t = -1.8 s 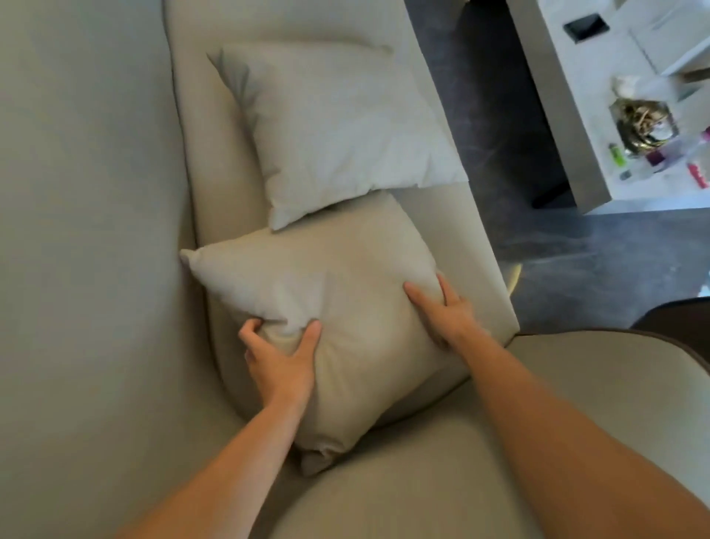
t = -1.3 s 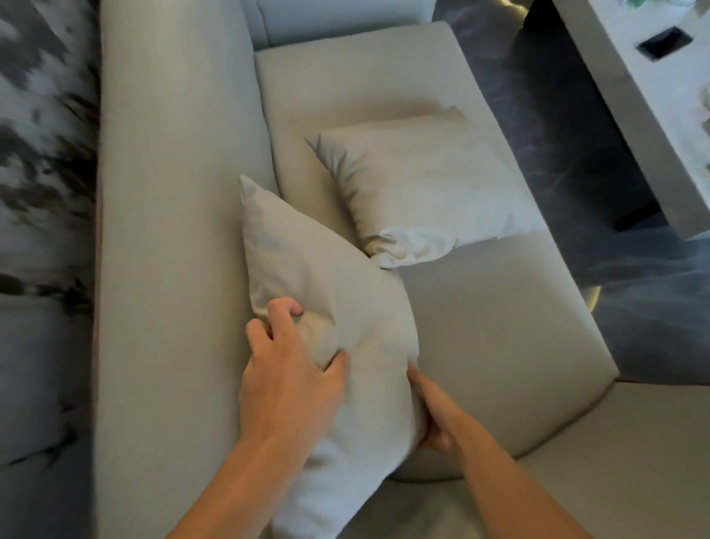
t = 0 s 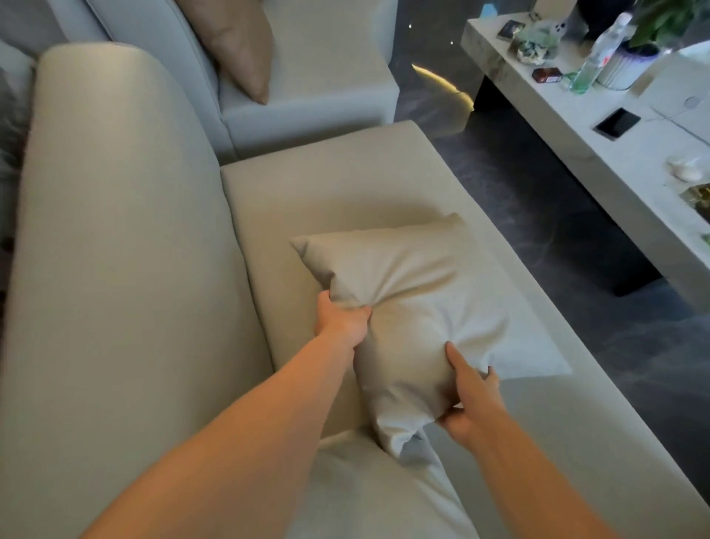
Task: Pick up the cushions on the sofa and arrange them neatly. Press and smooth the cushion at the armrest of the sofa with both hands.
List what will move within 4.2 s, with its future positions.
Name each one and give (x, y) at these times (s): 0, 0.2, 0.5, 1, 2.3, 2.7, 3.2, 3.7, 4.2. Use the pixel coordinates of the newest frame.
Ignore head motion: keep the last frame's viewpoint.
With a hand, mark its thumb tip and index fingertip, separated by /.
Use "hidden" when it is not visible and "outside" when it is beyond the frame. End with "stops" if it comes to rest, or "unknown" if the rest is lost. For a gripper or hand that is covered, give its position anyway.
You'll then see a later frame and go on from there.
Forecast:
light grey cushion: (427, 317) (372, 273) (251, 189) (235, 184) (260, 244) stops
curved beige sofa section: (322, 389) (322, 389) (322, 389) (322, 389) outside outside outside outside outside
left hand: (371, 304)/(340, 294) (318, 232)/(308, 213) (210, 148)/(191, 122) (218, 204)/(213, 183) unknown
right hand: (442, 344)/(476, 357) (384, 300)/(382, 320) (280, 239)/(267, 264) (285, 293)/(284, 304) unknown

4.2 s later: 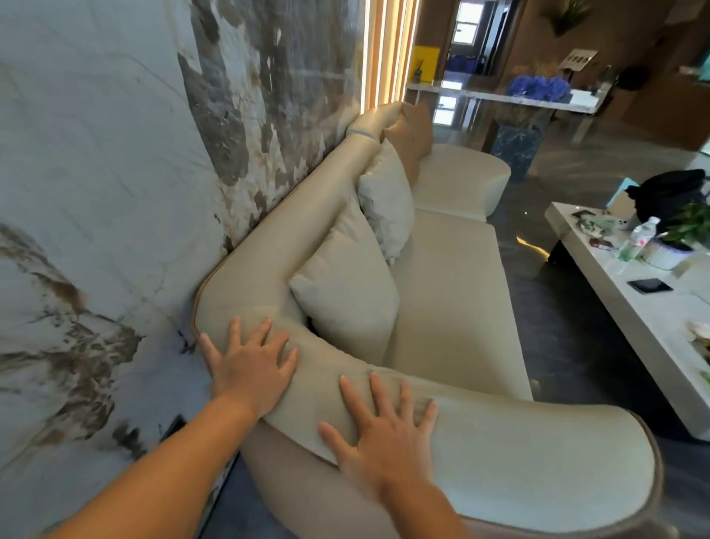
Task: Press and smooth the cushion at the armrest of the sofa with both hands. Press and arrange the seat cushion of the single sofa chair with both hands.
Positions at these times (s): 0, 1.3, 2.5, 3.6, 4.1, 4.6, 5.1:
curved beige sofa section: (416, 322) (434, 355) (435, 326) (445, 353) stops
left hand: (293, 348)/(285, 337) (404, 423)/(373, 417) (418, 384)/(399, 363) (448, 504)/(417, 434) unknown
right hand: (325, 424)/(343, 373) (537, 498)/(524, 438) (503, 420)/(497, 380) outside/(589, 538) unknown

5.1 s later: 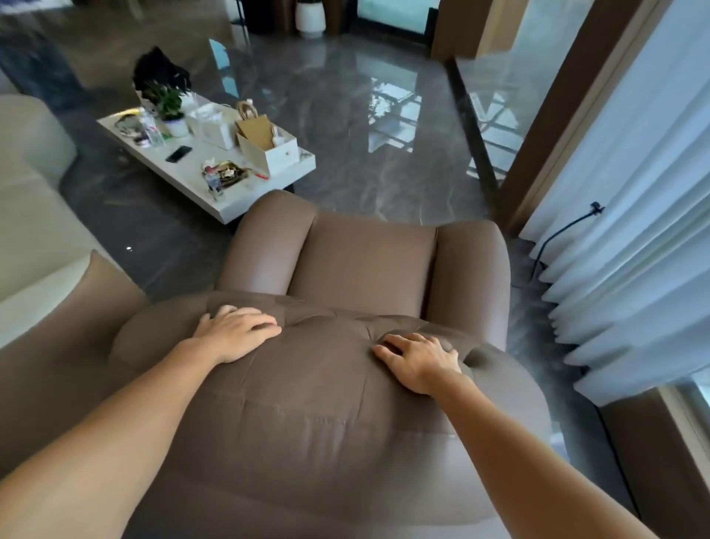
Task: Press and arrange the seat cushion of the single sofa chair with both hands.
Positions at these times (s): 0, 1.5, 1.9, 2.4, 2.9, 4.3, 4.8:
brown leather armchair: (344, 350) (521, 337) (548, 325) (560, 280) (590, 258) (582, 260) (596, 265)
left hand: (278, 326)/(278, 328) (500, 345)/(444, 362) (556, 329)/(498, 338) (576, 274)/(519, 288) (610, 271)/(555, 275) (600, 310)/(546, 305) (617, 314)/(564, 317)
right hand: (377, 343)/(385, 337) (577, 314)/(544, 307) (589, 274)/(558, 278) (578, 234)/(551, 232) (615, 252)/(570, 245) (600, 239)/(563, 233) (609, 245)/(579, 242)

